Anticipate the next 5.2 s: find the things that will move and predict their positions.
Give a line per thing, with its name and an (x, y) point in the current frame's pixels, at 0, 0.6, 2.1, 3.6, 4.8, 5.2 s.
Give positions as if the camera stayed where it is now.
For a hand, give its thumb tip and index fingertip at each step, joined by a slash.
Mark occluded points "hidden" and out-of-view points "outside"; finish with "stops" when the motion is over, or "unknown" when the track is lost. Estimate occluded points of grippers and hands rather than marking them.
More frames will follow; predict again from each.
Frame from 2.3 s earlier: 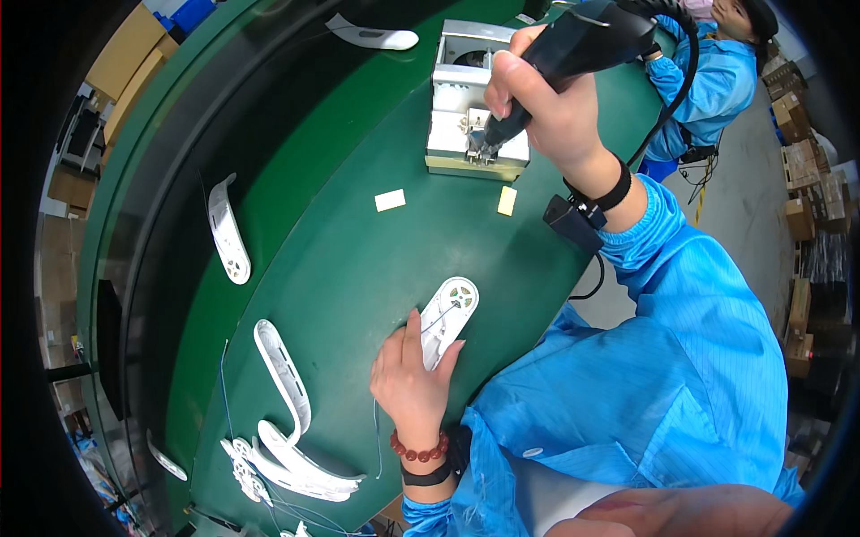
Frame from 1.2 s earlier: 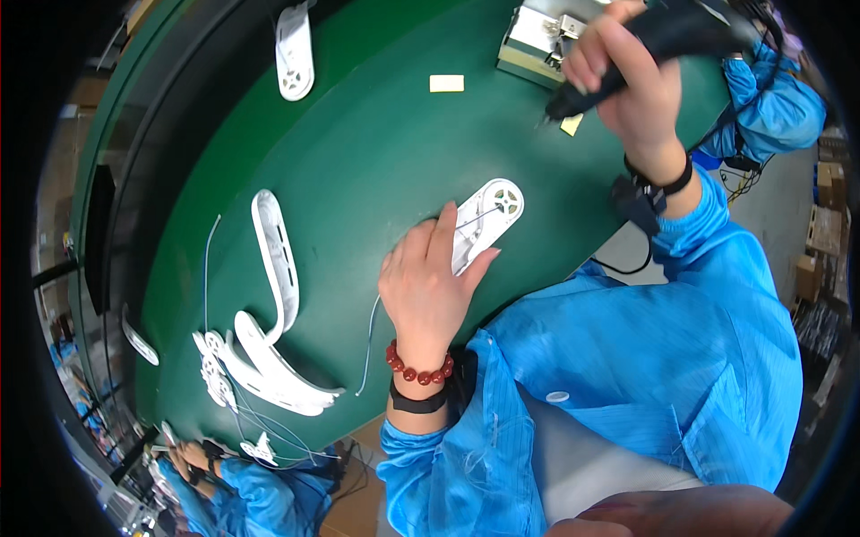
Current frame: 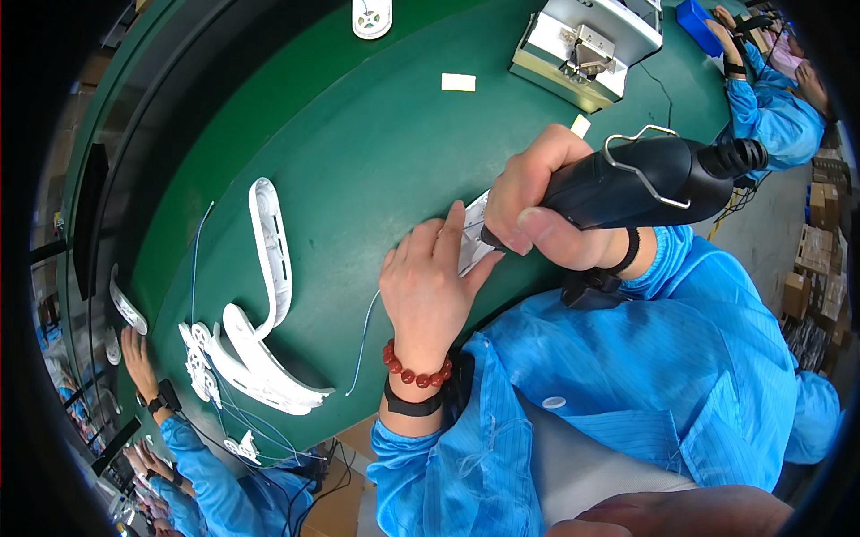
black electric screwdriver: (625, 185) (603, 149) (574, 123) (662, 9) (622, 114) (609, 121)
curved white plastic housing with wire: (473, 239) (467, 246) outside stops
curved white plastic housing with wire: (372, 11) (372, 11) (369, 51) (449, 265) (488, 239) (486, 236)
left hand: (490, 255)/(456, 209) (484, 258)/(448, 209) (334, 62)/(337, 9) (456, 292)/(411, 246) (499, 259)/(453, 224) (499, 258)/(448, 226)
right hand: (515, 223)/(524, 196) (502, 196)/(512, 159) (506, 152)/(524, 132) outside/(613, 4) (537, 135)/(548, 120) (513, 146)/(528, 131)

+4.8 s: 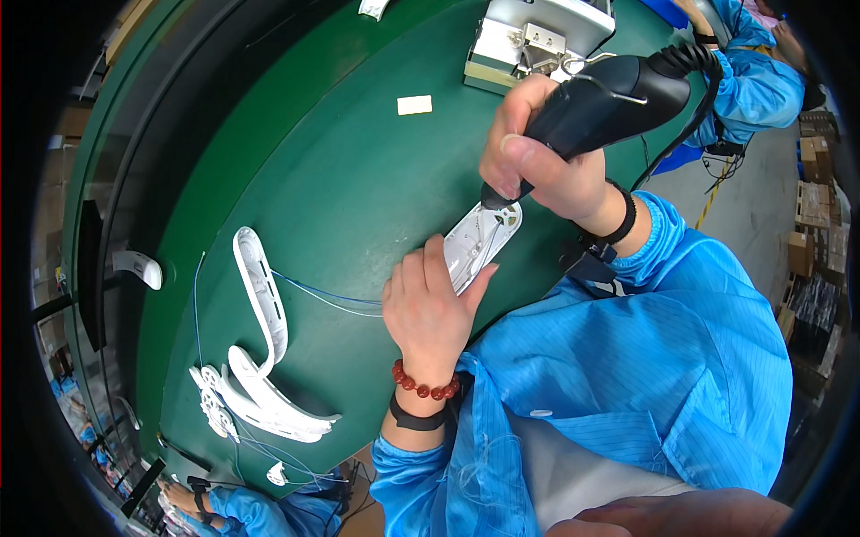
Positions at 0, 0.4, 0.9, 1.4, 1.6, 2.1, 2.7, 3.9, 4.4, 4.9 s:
black electric screwdriver: (589, 114) (577, 122) (683, 11) outside outside outside (618, 186) (615, 165) stops
curved white plastic housing with wire: (473, 250) (470, 247) (470, 242) (473, 240) (474, 240) (472, 239) (463, 247) (451, 248) (452, 247) (463, 251)
left hand: (487, 266)/(437, 239) (487, 265)/(433, 241) (474, 273)/(452, 264) (480, 278)/(460, 271) (481, 277)/(461, 269) (482, 277)/(463, 264) (479, 280)/(462, 267) (459, 277)/(452, 264) (460, 274)/(453, 262) (486, 277)/(451, 251)
right hand: (502, 150)/(512, 131) (480, 163)/(494, 144) outside outside outside outside (504, 240)/(515, 209) (525, 209)/(525, 176) (513, 217)/(512, 182) (498, 220)/(508, 193)

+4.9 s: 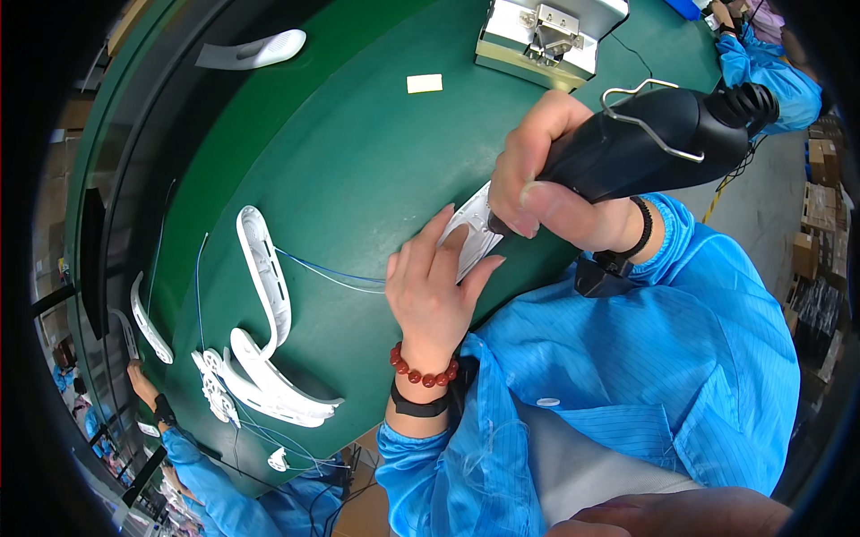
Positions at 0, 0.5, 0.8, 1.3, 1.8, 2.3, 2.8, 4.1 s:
black electric screwdriver: (632, 148) (628, 160) (625, 173) (630, 176) (681, 151) outside outside (644, 120)
right hand: (512, 199)/(523, 172) (508, 207)/(524, 185) (506, 219)/(524, 180) (520, 229)/(531, 183) (613, 173)/(612, 142) outside outside (571, 149)/(570, 133)

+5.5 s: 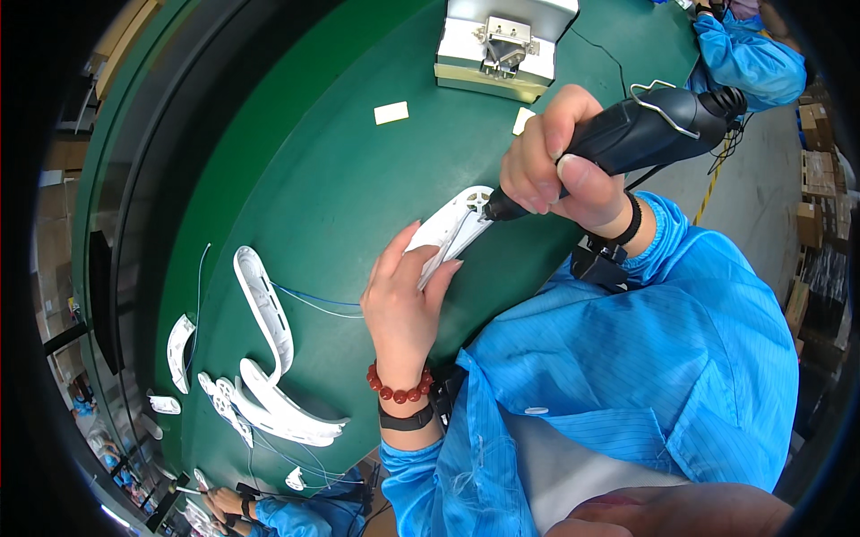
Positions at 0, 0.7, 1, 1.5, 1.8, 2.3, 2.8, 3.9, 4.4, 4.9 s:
black electric screwdriver: (625, 137) (625, 135) (601, 123) (587, 140) (601, 148) (552, 84) (423, 211) (533, 111) outside outside
curved white plastic housing with wire: (445, 235) (445, 236) (449, 237) (458, 240) (457, 240) (438, 238) (274, 83) (314, 57) stops
curved white plastic housing with wire: (265, 309) (265, 309) (265, 309) (265, 309) (265, 309) (265, 309) hidden (314, 242) (393, 288) (402, 282)
left hand: (451, 264)/(431, 255) (453, 265)/(431, 256) (456, 269)/(434, 257) (468, 277)/(446, 263) (467, 279)/(445, 263) (433, 285)/(422, 256) (267, 114)/(264, 93) (335, 301)/(350, 261) (395, 329)/(368, 288) (427, 320)/(387, 266)
right hand: (554, 166)/(558, 141) (553, 161)/(556, 141) (526, 157)/(529, 140) (496, 187)/(507, 169) (507, 195)/(517, 173) (533, 88)/(513, 96) (418, 246)/(411, 240) (514, 158)/(498, 160) outside outside

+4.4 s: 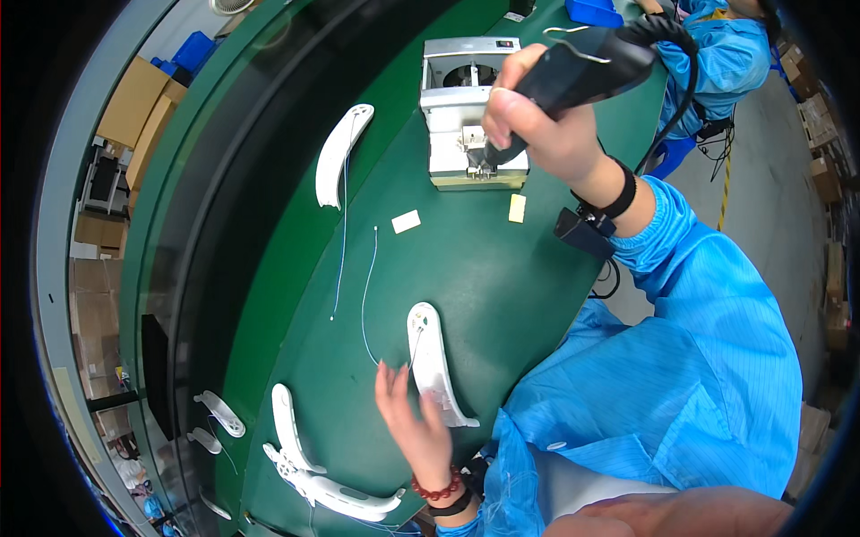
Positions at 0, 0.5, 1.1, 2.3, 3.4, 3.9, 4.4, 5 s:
black electric screwdriver: (564, 81) (522, 65) (501, 96) (507, 230) (513, 277) (679, 105) (643, 109) (603, 239)
curved white plastic housing with wire: (430, 362) (437, 356) (476, 342) (481, 338) (482, 357) (493, 356) (496, 366) (488, 374)
left hand: (435, 395)/(409, 365) (462, 384)/(422, 347) (486, 361)/(449, 329) (492, 352)/(452, 326) (493, 365)/(454, 344) (503, 371)/(468, 352) (505, 383)/(469, 365) (498, 391)/(459, 372)
right hand: (492, 100)/(502, 90) (460, 93)/(470, 95) (450, 127)/(462, 128) (449, 284)/(455, 262) (445, 345)/(462, 326) (595, 103)/(598, 125) (547, 126)/(554, 135) (520, 260)/(527, 256)

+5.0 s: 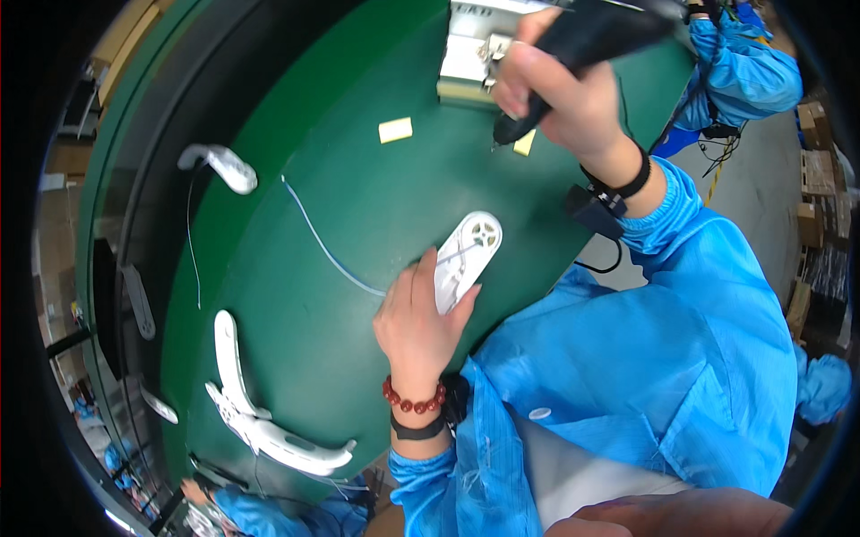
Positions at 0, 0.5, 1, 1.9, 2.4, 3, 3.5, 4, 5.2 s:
black electric screwdriver: (578, 47) (573, 187) (566, 218) (493, 145) (531, 188) (529, 26) (501, 21) (485, 22) (447, 222)
curved white plastic housing with wire: (461, 264) (445, 276) (443, 284) (438, 235) (435, 271) (423, 290) (421, 292) (423, 291) (412, 304)
left hand: (469, 289)/(431, 251) (456, 299)/(417, 262) (457, 306)/(416, 270) (462, 263)/(427, 249) (453, 291)/(418, 264) (434, 310)/(397, 278) stops
right hand: (512, 55)/(517, 63) (490, 246)/(491, 208) (494, 259)/(499, 229) (474, 166)/(489, 166) (484, 221)/(494, 209) (458, 35)/(468, 34) (433, 38)/(444, 39) (419, 40)/(433, 47) (375, 285)/(376, 255)

